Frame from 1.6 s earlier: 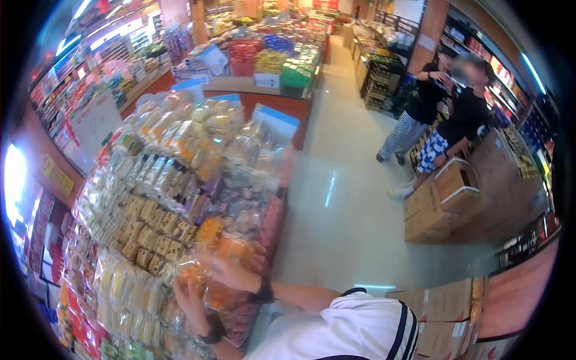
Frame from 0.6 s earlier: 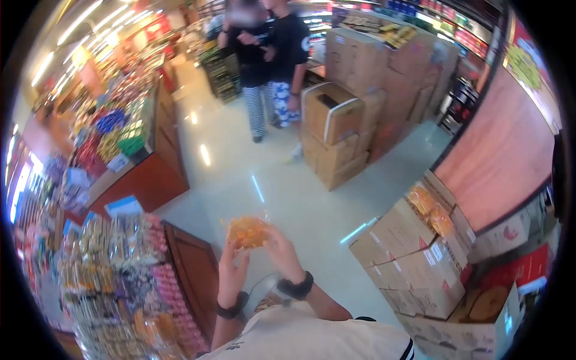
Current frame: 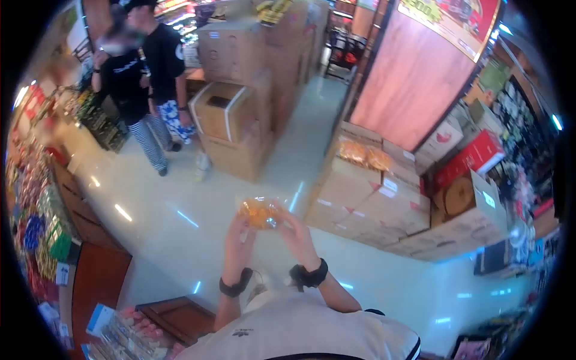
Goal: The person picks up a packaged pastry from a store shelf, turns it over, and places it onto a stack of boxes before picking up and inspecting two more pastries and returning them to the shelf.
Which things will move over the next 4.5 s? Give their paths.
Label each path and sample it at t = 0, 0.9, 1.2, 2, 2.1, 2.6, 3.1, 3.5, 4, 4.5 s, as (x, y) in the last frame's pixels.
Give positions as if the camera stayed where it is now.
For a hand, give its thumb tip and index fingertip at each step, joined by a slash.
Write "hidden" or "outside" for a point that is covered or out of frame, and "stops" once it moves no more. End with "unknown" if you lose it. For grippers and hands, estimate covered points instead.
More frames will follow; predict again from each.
orange pastry in clear wrapper: (261, 213) (340, 177) (356, 167) (351, 166) stops
left hand: (255, 230)/(248, 215) (337, 184)/(333, 170) (355, 170)/(351, 159) (327, 175)/(315, 163) (315, 182)/(300, 170) (252, 273)/(233, 267) (215, 330)/(201, 330) (196, 350)/(185, 355) outside outside
right hand: (281, 225)/(281, 212) (357, 185)/(356, 178) (371, 174)/(370, 170) (371, 163)/(370, 155) (361, 162)/(358, 155) (281, 231)/(274, 228) (212, 291)/(206, 289) (169, 310)/(167, 312) (185, 356)/(184, 358) outside

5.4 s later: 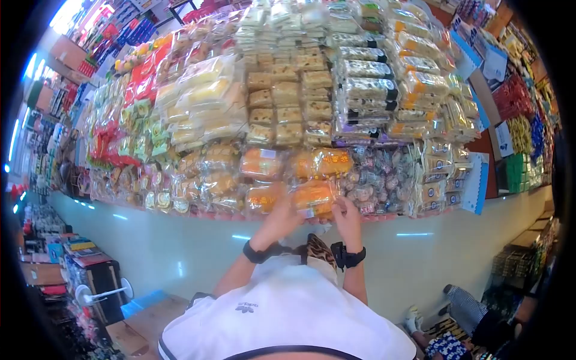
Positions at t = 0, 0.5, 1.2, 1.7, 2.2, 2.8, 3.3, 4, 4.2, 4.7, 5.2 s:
wrapped orange pastry with label: (316, 197) (323, 201) (328, 272) (340, 346) outside outside outside outside outside stops
left hand: (307, 216)/(299, 193) (311, 216)/(307, 198) (313, 267)/(325, 256) (335, 347)/(346, 344) outside outside outside outside outside outside outside
right hand: (334, 206)/(339, 196) (342, 209)/(344, 201) (333, 294)/(339, 289) outside outside outside outside outside outside outside outside

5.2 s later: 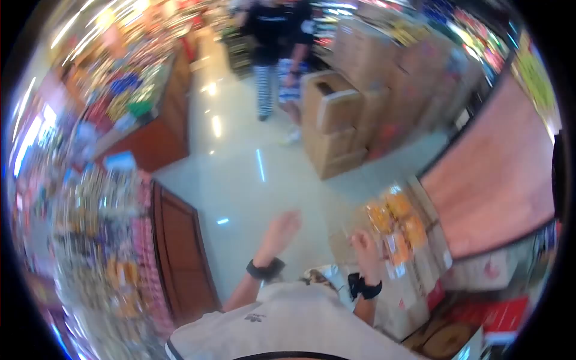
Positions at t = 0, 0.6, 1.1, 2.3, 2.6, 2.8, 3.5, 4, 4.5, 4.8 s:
orange pastry in clear wrapper: (131, 303) (131, 303) (131, 303) (131, 303) (131, 303) (130, 303) (122, 294) (131, 260) (163, 238) (174, 222)
left hand: (298, 224)/(297, 213) (177, 288)/(176, 278) (153, 294)/(151, 288) (122, 294)/(121, 293) (121, 310)/(120, 312) (123, 312)/(120, 314) (115, 305)/(113, 304) (122, 272)/(119, 267) (149, 251)/(150, 245) (156, 233)/(160, 228)
right hand: (355, 238)/(356, 233) (204, 264)/(204, 257) (168, 268)/(168, 265) (129, 270)/(130, 270) (121, 287)/(122, 284) (120, 296)/(120, 293) (117, 292)/(116, 288) (129, 260)/(130, 253) (170, 238)/(171, 232) (182, 224)/(184, 220)

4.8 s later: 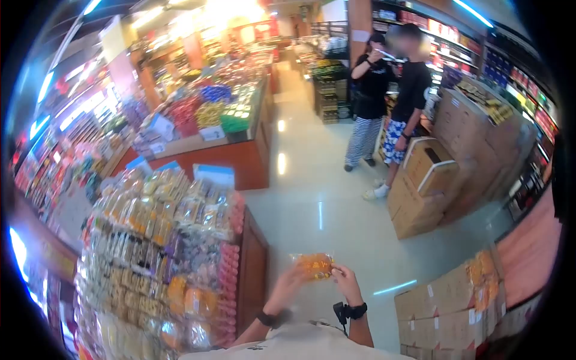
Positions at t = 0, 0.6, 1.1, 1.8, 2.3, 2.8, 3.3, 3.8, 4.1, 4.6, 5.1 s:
orange pastry in clear wrapper: (313, 266) (346, 270) (389, 287) (447, 301) (476, 281) (493, 258) (489, 261) stops
left hand: (304, 279)/(307, 273) (332, 260)/(338, 259) (384, 278)/(390, 275) (450, 294)/(452, 292) (482, 271)/(484, 269) (495, 245)/(496, 244) (493, 252)/(493, 251) (482, 252)/(483, 247) (471, 256)/(469, 249) (427, 287)/(423, 279) (343, 357)/(336, 351)
right hand: (333, 272)/(331, 267) (356, 285)/(357, 280) (399, 304)/(400, 299) (459, 316)/(458, 311) (483, 293)/(483, 291) (497, 263)/(500, 262) (497, 265)/(501, 263) (505, 266)/(503, 263) (499, 261)/(497, 257) (468, 279)/(465, 273) (391, 335)/(383, 328)

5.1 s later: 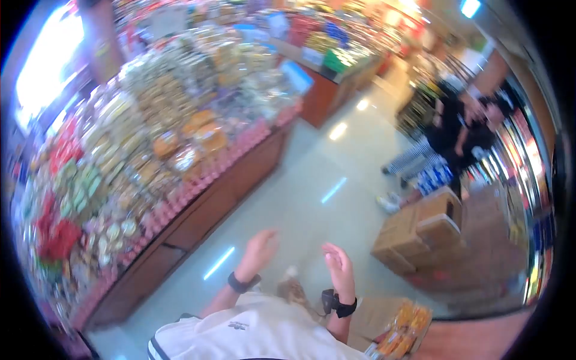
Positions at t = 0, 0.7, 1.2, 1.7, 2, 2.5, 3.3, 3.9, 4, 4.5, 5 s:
wrapped orange pastry with barcode label: (166, 144) (166, 144) (166, 144) (166, 144) (166, 144) (166, 142) (177, 127) (262, 126) (282, 135) (345, 186) (378, 221)
left hand: (278, 243)/(279, 233) (223, 186)/(218, 178) (228, 161)/(223, 157) (216, 145)/(211, 141) (184, 135)/(180, 131) (164, 144)/(152, 141) (166, 125)/(164, 123) (249, 127)/(250, 120) (267, 135)/(269, 128) (335, 186)/(338, 179) (370, 213)/(376, 208)
right hand: (328, 256)/(328, 246) (263, 173)/(258, 166) (263, 151)/(258, 148) (250, 144)/(247, 143) (223, 137)/(220, 135) (177, 142)/(178, 137) (189, 130)/(191, 126) (274, 136)/(275, 131) (293, 148)/(295, 143) (355, 208)/(358, 201) (382, 241)/(385, 237)

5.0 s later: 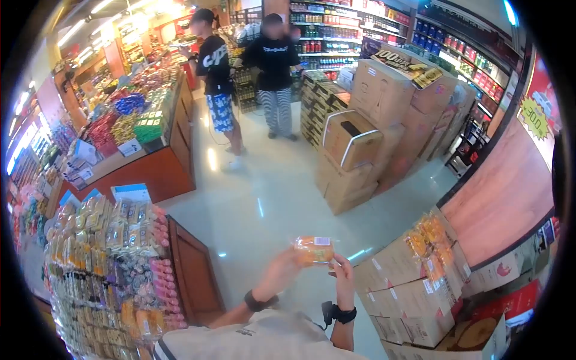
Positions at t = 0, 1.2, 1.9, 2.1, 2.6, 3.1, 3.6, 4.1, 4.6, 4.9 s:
wrapped orange pastry with barcode label: (313, 250) (409, 259) (441, 272) (447, 264) (448, 251) (448, 251) (448, 251) (448, 251) hidden hidden
left hand: (300, 265)/(300, 255) (401, 259)/(406, 252) (442, 270)/(444, 265) (450, 259)/(450, 255) (451, 243)/(453, 238) (454, 239)/(456, 233) (429, 249)/(429, 242) (393, 273)/(391, 263) (271, 352)/(261, 344) outside
right hand: (337, 265)/(335, 256) (415, 280)/(420, 274) (448, 288)/(450, 284) (454, 279)/(454, 275) (456, 263)/(456, 261) (459, 273)/(459, 271) (438, 300)/(435, 300) (448, 276)/(447, 272) (391, 297)/(392, 289) (359, 305)/(361, 299)

